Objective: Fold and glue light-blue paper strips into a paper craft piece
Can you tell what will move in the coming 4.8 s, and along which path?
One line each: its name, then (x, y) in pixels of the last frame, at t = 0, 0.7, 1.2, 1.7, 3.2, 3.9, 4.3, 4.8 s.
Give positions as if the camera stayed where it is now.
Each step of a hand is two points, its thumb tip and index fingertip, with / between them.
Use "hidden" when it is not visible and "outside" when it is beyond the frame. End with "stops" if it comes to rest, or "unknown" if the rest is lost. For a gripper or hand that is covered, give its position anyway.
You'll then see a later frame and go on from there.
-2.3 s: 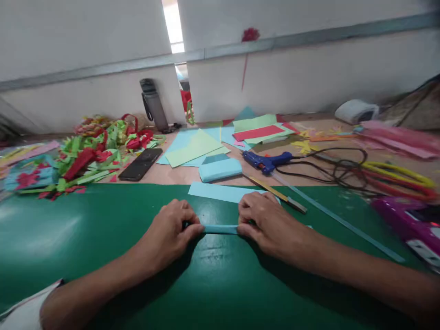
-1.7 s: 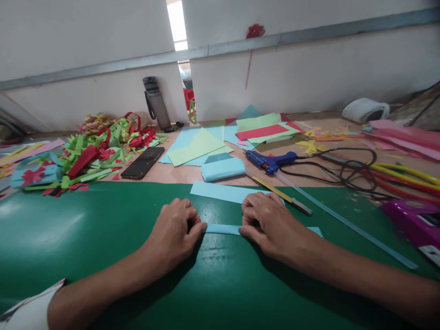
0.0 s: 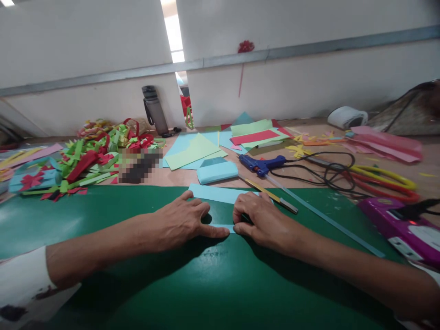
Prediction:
narrow folded light-blue paper strip: (242, 229) (241, 229) (246, 230) (246, 229) (232, 201) (235, 202) (224, 192) (213, 180)
left hand: (201, 223)/(230, 233) (173, 225)/(188, 233) (226, 263)/(230, 239) (235, 248)/(228, 234) (190, 194)/(195, 202) (205, 197)/(210, 206) (188, 186)/(194, 194) (198, 179)/(198, 185)
right hand: (239, 225)/(241, 229) (238, 225)/(241, 228) (244, 223)/(244, 228) (249, 231)/(251, 235) (272, 200)/(258, 207) (260, 198)/(254, 209) (274, 193)/(262, 199) (255, 209)/(254, 214)

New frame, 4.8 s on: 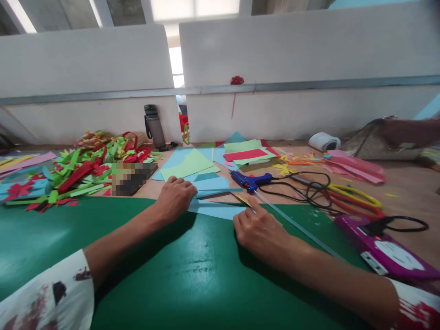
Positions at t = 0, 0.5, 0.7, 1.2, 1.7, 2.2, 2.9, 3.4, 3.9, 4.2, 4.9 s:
narrow folded light-blue paper strip: (205, 194) (206, 199) (208, 199) (198, 206) stops
wide light-blue paper strip: (219, 210) (219, 210) (222, 210) (224, 224) (213, 235) (213, 230) (220, 225) (220, 231) (220, 235) stops
left hand: (191, 193)/(191, 199) (199, 198)/(197, 200) (202, 200)/(201, 197) (204, 217)/(201, 229) (203, 226)/(194, 237) (187, 231)/(186, 242) (209, 234)/(205, 245) (204, 241)/(200, 255) (202, 236)/(195, 253) stops
right hand: (243, 223)/(242, 228) (243, 222)/(244, 228) (243, 222)/(243, 227) (243, 218)/(249, 231) (242, 222)/(245, 232) (245, 230)/(247, 244) (246, 236)/(251, 243) (248, 240)/(259, 254) (248, 237)/(258, 252) stops

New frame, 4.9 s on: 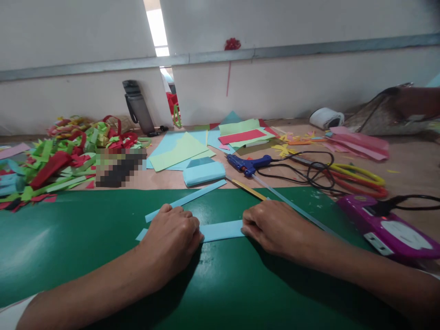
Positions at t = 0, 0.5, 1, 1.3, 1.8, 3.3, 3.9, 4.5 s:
wide light-blue paper strip: (214, 231) (215, 231) (215, 231) (216, 230) (215, 230) (212, 230) (211, 231) (203, 232)
left hand: (198, 230)/(191, 242) (198, 232)/(190, 242) (199, 230)/(190, 241) (199, 228)/(190, 240) (200, 227)/(190, 240) (197, 236)/(217, 232) (199, 242)/(220, 240) (200, 242)/(221, 240)
right hand: (248, 225)/(258, 236) (248, 225)/(259, 236) (247, 225)/(259, 236) (247, 225)/(259, 236) (246, 225)/(258, 236) (244, 234)/(222, 232) (249, 247)/(233, 240) (290, 234)/(267, 229)

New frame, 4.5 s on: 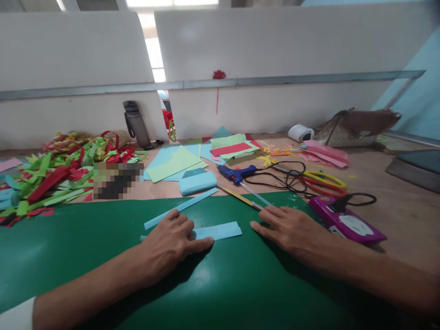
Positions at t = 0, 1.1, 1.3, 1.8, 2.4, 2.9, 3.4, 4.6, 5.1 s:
wide light-blue paper strip: (198, 234) (212, 239) stops
left hand: (195, 242)/(214, 240) (181, 243)/(177, 252) (176, 244)/(168, 257) (172, 238)/(163, 253) (171, 240)/(163, 252) (171, 241)/(163, 252) (169, 241)/(185, 228) unknown
right hand: (270, 231)/(252, 228) (220, 240)/(223, 243) (220, 241)/(222, 244) (220, 235)/(222, 241) stops

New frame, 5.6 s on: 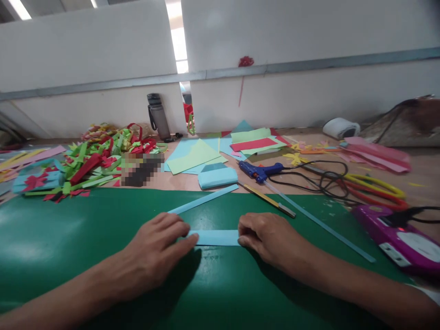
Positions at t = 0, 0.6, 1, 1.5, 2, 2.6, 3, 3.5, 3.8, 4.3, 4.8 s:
wide light-blue paper strip: (234, 237) (231, 238) (229, 238) (233, 238) (236, 232) stops
left hand: (182, 245)/(198, 240) (233, 271)/(241, 250) (195, 254)/(207, 244) (215, 250)/(223, 238) (232, 248)/(233, 244) (232, 237)/(232, 238) (227, 236)/(228, 237) (227, 234)/(226, 242) (227, 228)/(222, 239) (223, 224)/(219, 231) (223, 225)/(218, 235)
right hand: (244, 237)/(245, 242) (269, 257)/(245, 245) (302, 260)/(285, 251) (288, 252)/(273, 243) (282, 247)/(275, 246) (277, 238)/(278, 243) (267, 233)/(267, 241) (274, 234)/(276, 247) (270, 231)/(272, 239) (269, 224)/(278, 239) (269, 228)/(277, 238)

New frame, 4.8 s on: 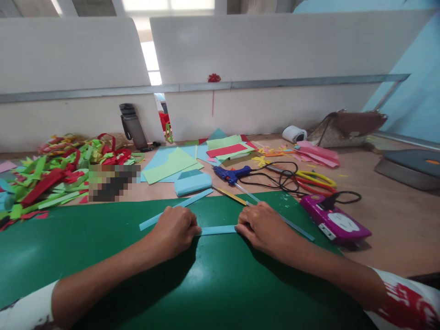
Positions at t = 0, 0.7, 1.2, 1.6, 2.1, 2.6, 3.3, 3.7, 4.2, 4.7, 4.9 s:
left hand: (197, 228)/(193, 237) (196, 227)/(189, 238) (196, 228)/(191, 237) (196, 227)/(190, 236) (195, 226)/(189, 237) (195, 225)/(188, 238) (195, 228)/(190, 237) (195, 230)/(218, 226) (198, 237)/(219, 236) stops
right hand: (237, 224)/(244, 232) (240, 223)/(248, 234) (244, 222)/(251, 235) (249, 221)/(255, 234) (248, 222)/(253, 231) (248, 221)/(253, 232) (248, 222)/(252, 231) (246, 229)/(226, 226) (245, 238)/(228, 236) (271, 239)/(249, 235) (274, 238)/(253, 233)

